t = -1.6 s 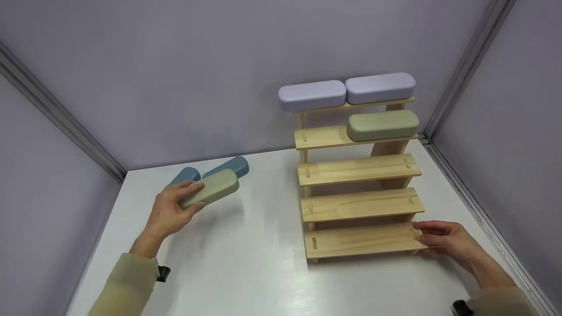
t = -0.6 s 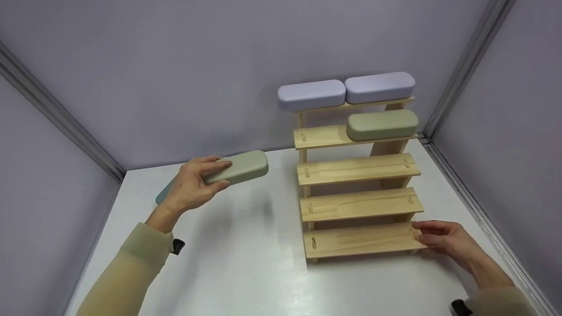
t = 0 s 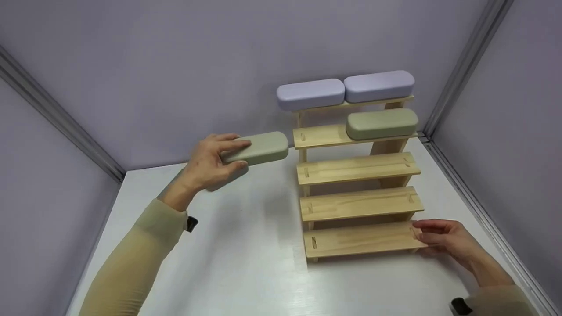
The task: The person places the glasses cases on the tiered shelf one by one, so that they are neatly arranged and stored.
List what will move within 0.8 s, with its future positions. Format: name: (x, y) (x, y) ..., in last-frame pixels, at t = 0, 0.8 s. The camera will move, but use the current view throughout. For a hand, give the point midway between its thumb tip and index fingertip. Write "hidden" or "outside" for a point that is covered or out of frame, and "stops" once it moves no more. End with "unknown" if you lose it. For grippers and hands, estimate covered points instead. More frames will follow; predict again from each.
green glasses case: (255, 149) (305, 131)
left hand: (249, 153) (298, 133)

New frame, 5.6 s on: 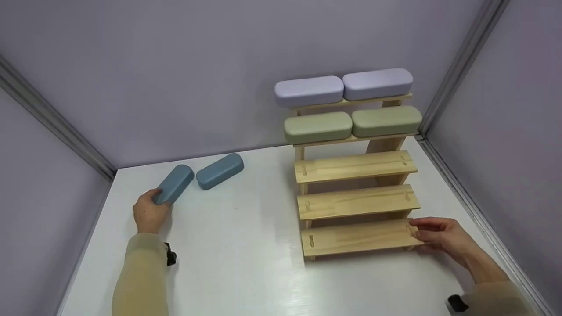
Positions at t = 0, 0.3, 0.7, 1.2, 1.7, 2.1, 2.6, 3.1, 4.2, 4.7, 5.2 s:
blue glasses case: (172, 186) (173, 188) (170, 197) (171, 200) (173, 200) (175, 198) (183, 191) (200, 186) (247, 172) (271, 169) (311, 163)
left hand: (167, 194) (167, 197) (163, 207) (167, 204) (170, 202) (172, 199) (181, 193) (197, 189) (243, 176) (266, 172) (304, 166)

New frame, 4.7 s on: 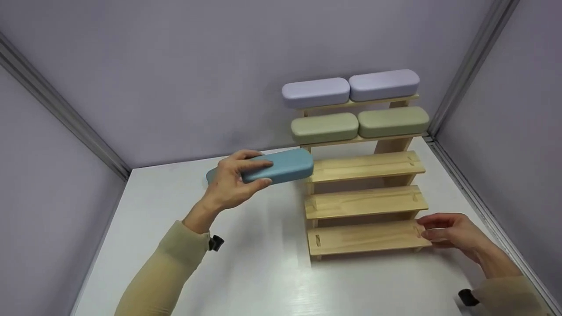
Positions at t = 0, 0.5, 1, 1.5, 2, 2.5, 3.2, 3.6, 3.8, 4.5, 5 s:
blue glasses case: (278, 168) (316, 162) (353, 158) (381, 163) (398, 159) stops
left hand: (273, 171) (310, 165) (345, 161) (377, 164) (392, 161) (392, 161) (381, 162) (361, 173) (344, 173) (287, 171) (246, 172)

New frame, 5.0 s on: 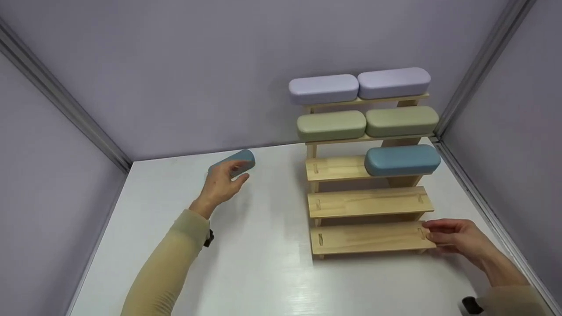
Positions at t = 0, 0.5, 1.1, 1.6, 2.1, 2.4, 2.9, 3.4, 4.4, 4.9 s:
blue glasses case: (232, 165) (232, 166) (233, 165) (232, 168) (234, 175) (234, 175) (233, 177) (245, 175) (308, 169) (326, 165)
left hand: (249, 168) (230, 169) (227, 170) (225, 174) (228, 178) (230, 176) (228, 175) (240, 175) (300, 171) (318, 169)

